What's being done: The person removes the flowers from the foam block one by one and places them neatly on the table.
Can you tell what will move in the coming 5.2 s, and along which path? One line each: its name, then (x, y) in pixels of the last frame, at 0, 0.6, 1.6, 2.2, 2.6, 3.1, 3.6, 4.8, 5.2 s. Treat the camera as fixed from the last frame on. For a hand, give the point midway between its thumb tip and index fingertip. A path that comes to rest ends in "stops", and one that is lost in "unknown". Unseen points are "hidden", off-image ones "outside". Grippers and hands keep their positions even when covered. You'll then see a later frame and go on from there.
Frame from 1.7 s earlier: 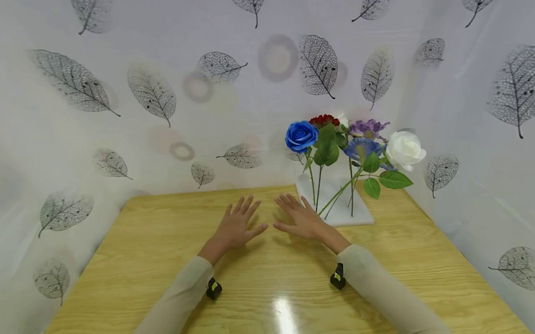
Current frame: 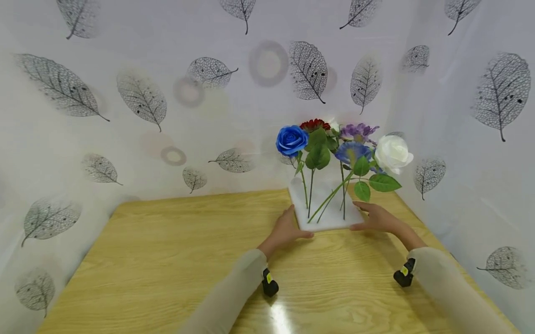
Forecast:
white foam block with flowers: (326, 205) (317, 205) (265, 212) (255, 212) stops
small white rosebud: (336, 152) (332, 153) (292, 154) (283, 154) (283, 155) (284, 154) (283, 156) (285, 139) (300, 130)
blue iris: (349, 164) (339, 166) (273, 171) (259, 171) stops
large white rose: (370, 172) (359, 174) (286, 179) (271, 181) (268, 179) stops
left hand: (303, 219) (293, 218) (241, 226) (230, 225) stops
right hand: (352, 215) (338, 218) (288, 224) (277, 224) (277, 220) (278, 200) (276, 200) (282, 194) (291, 183)

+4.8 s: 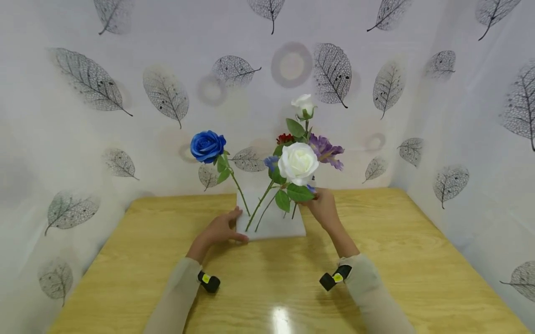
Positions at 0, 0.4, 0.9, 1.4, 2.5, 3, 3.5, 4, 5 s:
small white rosebud: (304, 141) (320, 133) (360, 126) (382, 157) (326, 208) (316, 214) (311, 213) stops
right hand: (299, 197) (309, 186) (338, 180) (363, 202) (333, 246) (327, 250) (323, 251) stops

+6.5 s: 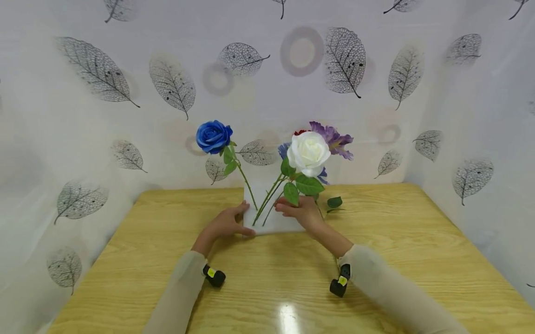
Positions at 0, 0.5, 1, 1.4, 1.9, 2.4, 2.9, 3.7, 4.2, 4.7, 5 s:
blue iris: (293, 166) (292, 166) (289, 167) (292, 166) (296, 164) (305, 164) (323, 163) (330, 167) (347, 176) (377, 167) (391, 166)
right hand: (277, 203) (275, 201) (274, 199) (276, 199) (278, 193) (288, 187) (299, 197) (322, 211) (343, 216) (365, 208) (374, 204)

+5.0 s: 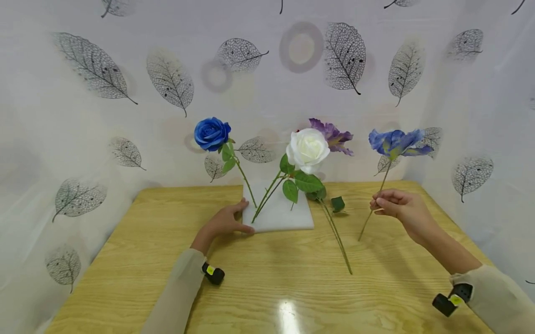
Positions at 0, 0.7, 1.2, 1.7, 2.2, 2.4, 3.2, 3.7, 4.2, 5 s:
blue iris: (390, 163) (356, 178) (339, 186) (337, 193) stops
right hand: (373, 201) (353, 209) (344, 213) (338, 220) (333, 223) (330, 223) (332, 223) (332, 222) (336, 220) (322, 207)

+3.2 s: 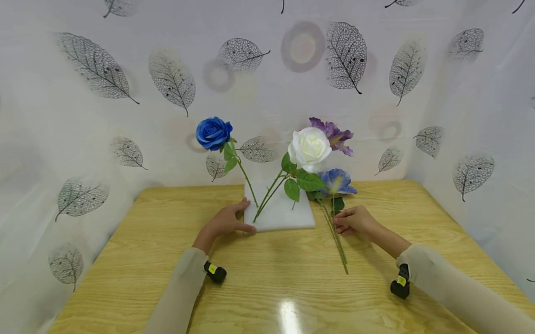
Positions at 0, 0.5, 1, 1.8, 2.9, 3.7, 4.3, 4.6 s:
right hand: (333, 222) (333, 221) (337, 219) (323, 206) (272, 197) (262, 205) stops

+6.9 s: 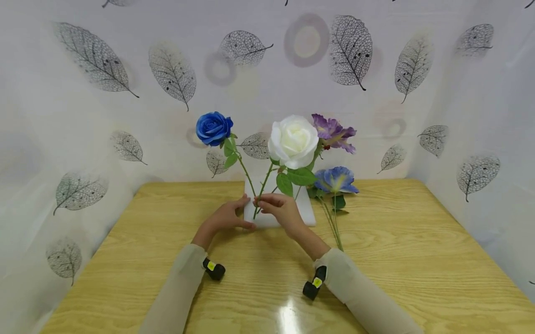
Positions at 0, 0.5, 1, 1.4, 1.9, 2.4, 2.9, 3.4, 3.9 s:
large white rose: (283, 163) (289, 148) (281, 143) (281, 133) (301, 128) (331, 130) (357, 140) (393, 145) (405, 161)
right hand: (257, 200) (262, 196) (266, 196) (272, 194) (288, 191) (315, 194) (342, 205) (365, 208) (377, 216)

